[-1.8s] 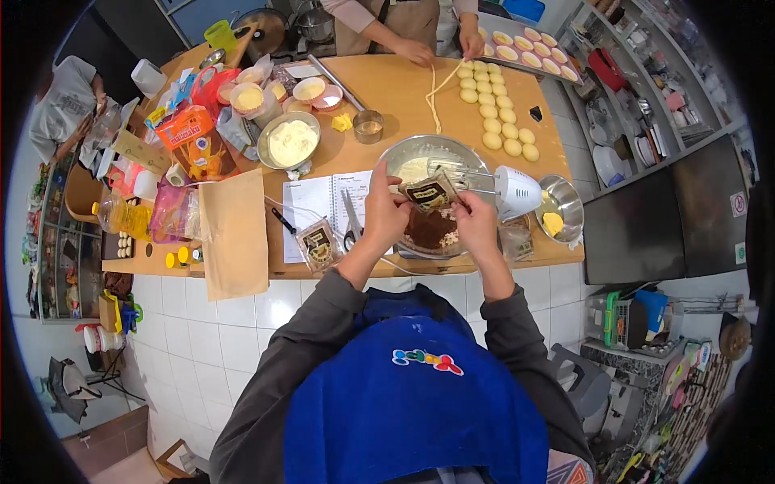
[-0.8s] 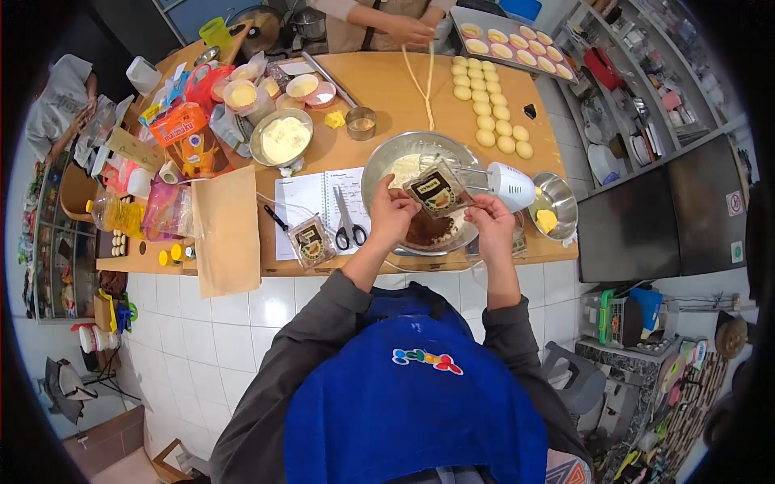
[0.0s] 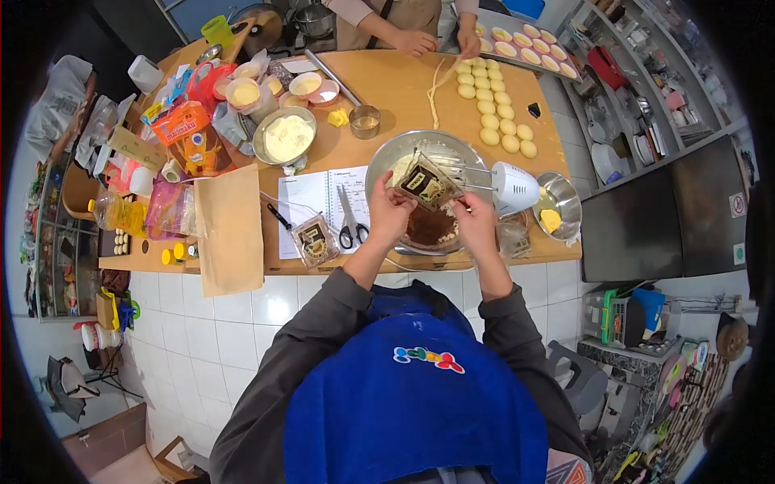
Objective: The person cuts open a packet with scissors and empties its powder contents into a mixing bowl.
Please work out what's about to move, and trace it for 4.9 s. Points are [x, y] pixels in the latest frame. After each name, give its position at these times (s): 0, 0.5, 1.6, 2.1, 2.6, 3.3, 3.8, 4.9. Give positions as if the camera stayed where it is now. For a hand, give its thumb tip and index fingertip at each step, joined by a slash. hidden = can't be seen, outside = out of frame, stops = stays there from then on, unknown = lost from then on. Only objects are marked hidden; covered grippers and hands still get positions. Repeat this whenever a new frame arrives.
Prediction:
clear cocoa powder packet with black and gold label: [425, 183] [428, 185] [443, 190] [445, 190] [449, 199] [452, 194] [429, 183] [421, 197]
left hand: [414, 203]/[391, 172] [414, 203]/[394, 171] [416, 203]/[401, 157] [419, 201]/[404, 152] [423, 203]/[400, 152] [422, 202]/[397, 149] [418, 202]/[385, 171] [420, 202]/[410, 180]
right hand: [455, 202]/[455, 199] [453, 205]/[451, 196] [452, 210]/[450, 205] [456, 209]/[455, 206] [451, 218]/[452, 212] [461, 215]/[464, 211] [463, 195]/[463, 191] [454, 203]/[454, 204]

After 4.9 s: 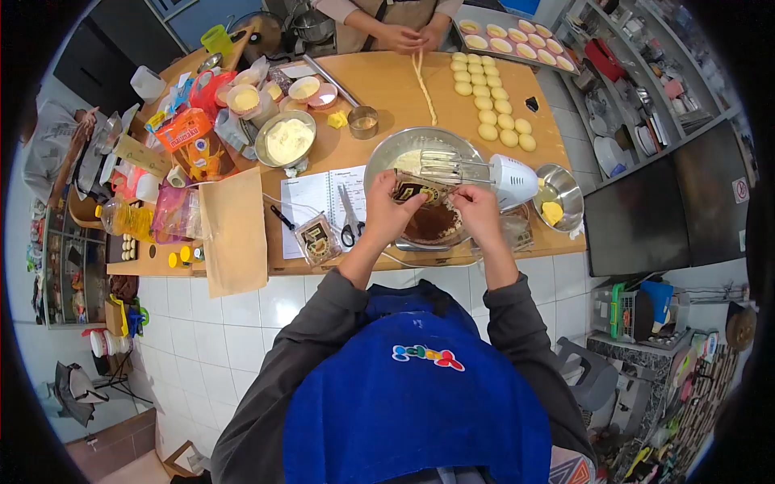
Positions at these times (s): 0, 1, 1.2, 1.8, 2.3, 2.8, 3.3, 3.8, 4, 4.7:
clear cocoa powder packet with black and gold label: [418, 191] [425, 196] [426, 196] [428, 202] stops
left hand: [417, 196]/[406, 175] [422, 199]/[421, 197] [424, 200]/[424, 192] [425, 205]/[425, 195] [428, 204]/[425, 195] [429, 203]/[425, 193] [425, 202]/[418, 194] stops
right hand: [451, 196]/[451, 197] [451, 194]/[450, 193] [450, 196]/[447, 194] [451, 198]/[447, 196] [447, 200]/[444, 197] [455, 194]/[455, 182] [460, 204]/[475, 171] [458, 208]/[484, 170] [461, 206]/[487, 168] [460, 210]/[494, 173]

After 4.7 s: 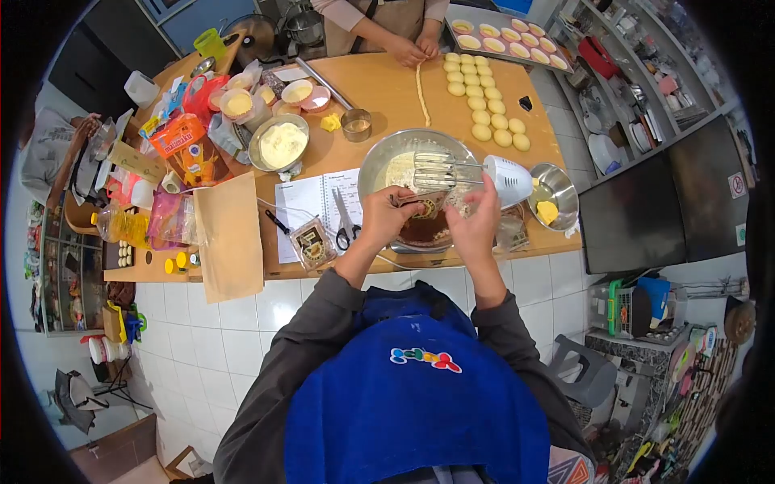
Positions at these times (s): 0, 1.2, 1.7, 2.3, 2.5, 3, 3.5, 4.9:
clear cocoa powder packet with black and gold label: [421, 204] [418, 204] [421, 202] [435, 193] [435, 193] [432, 198] [426, 195] [427, 206]
left hand: [419, 206]/[414, 199] [414, 203]/[408, 193] [424, 211]/[420, 198] [412, 206]/[411, 203] [413, 204]/[412, 201] [410, 201]/[409, 200] [418, 202]/[402, 174] [421, 210]/[415, 204]
right hand: [454, 212]/[488, 174] [450, 208]/[488, 166] [443, 211]/[437, 191] [459, 196]/[456, 188] [454, 199]/[450, 194] [450, 199]/[448, 196] [452, 198]/[452, 193] [452, 207]/[452, 201]

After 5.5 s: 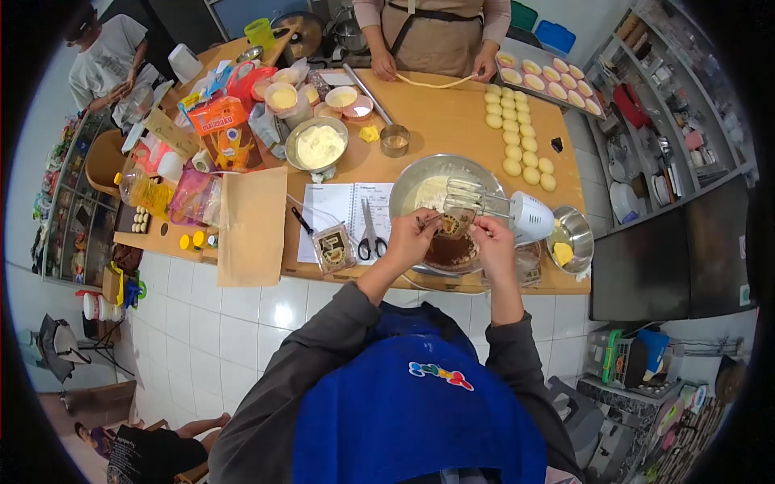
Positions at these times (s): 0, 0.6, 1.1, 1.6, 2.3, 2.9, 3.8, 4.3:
left hand: [440, 225]/[440, 220] [445, 231]/[441, 230] [449, 223]/[451, 209] [440, 223]/[439, 221] [444, 228]/[452, 217] [445, 231]/[445, 226] [449, 224]/[444, 226] [447, 231]/[442, 231]
right hand: [471, 227]/[472, 224] [475, 224]/[473, 222] [472, 227]/[472, 226] [472, 227]/[475, 216] [472, 227]/[473, 215] [481, 220]/[480, 213] [479, 219]/[479, 209] [452, 240]/[460, 225]

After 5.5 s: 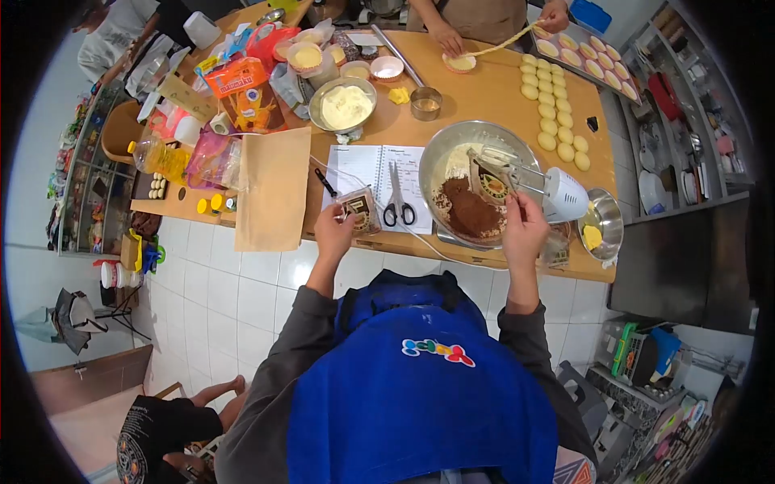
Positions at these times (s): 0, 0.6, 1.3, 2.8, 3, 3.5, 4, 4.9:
clear cocoa powder packet with black and gold label: [492, 184] [513, 203] [363, 215] [362, 207] [364, 207] stops
clear plastic packet with brown powder residue: [555, 247] [555, 247] [555, 247] [554, 253] [563, 266] [580, 257] [493, 208] [493, 195]
left hand: [353, 214]/[343, 206] [359, 212]/[350, 201] [338, 217]/[337, 208] [362, 212]/[342, 197] [364, 210]/[346, 196] [420, 188]/[419, 175] [481, 205]/[483, 199] [473, 187]/[473, 187]
right hand: [512, 199]/[513, 194] [526, 223]/[529, 218] [376, 224]/[379, 220] [562, 263]/[566, 266] [571, 277]/[574, 279] [592, 272]/[598, 267] [514, 206]/[517, 194] [524, 196]/[522, 190]

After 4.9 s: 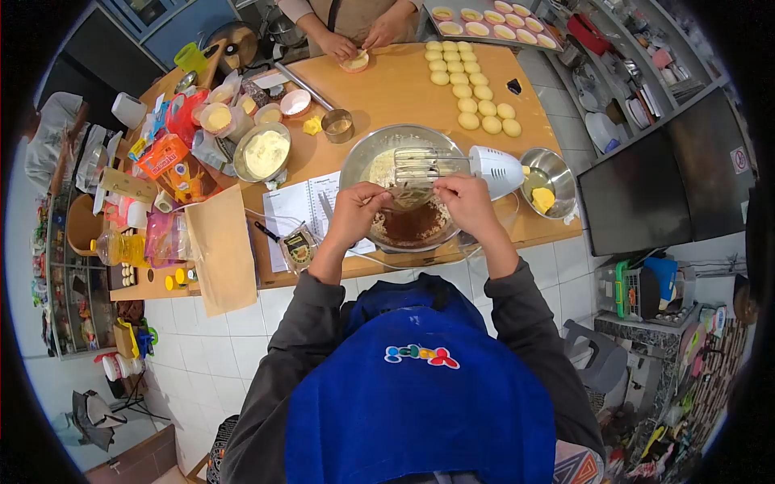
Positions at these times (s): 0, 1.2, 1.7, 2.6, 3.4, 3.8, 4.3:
left hand: [388, 197]/[389, 197] [404, 203]/[395, 194] [403, 203]/[396, 195] [408, 199]/[405, 191] [403, 198]/[400, 188] [405, 204]/[402, 190] [406, 217]/[404, 205]
right hand: [441, 188]/[438, 182] [428, 186]/[427, 182] [425, 182]/[423, 178] [425, 189]/[423, 184] [430, 195]/[427, 188] [429, 201]/[426, 195] [436, 201]/[435, 198]

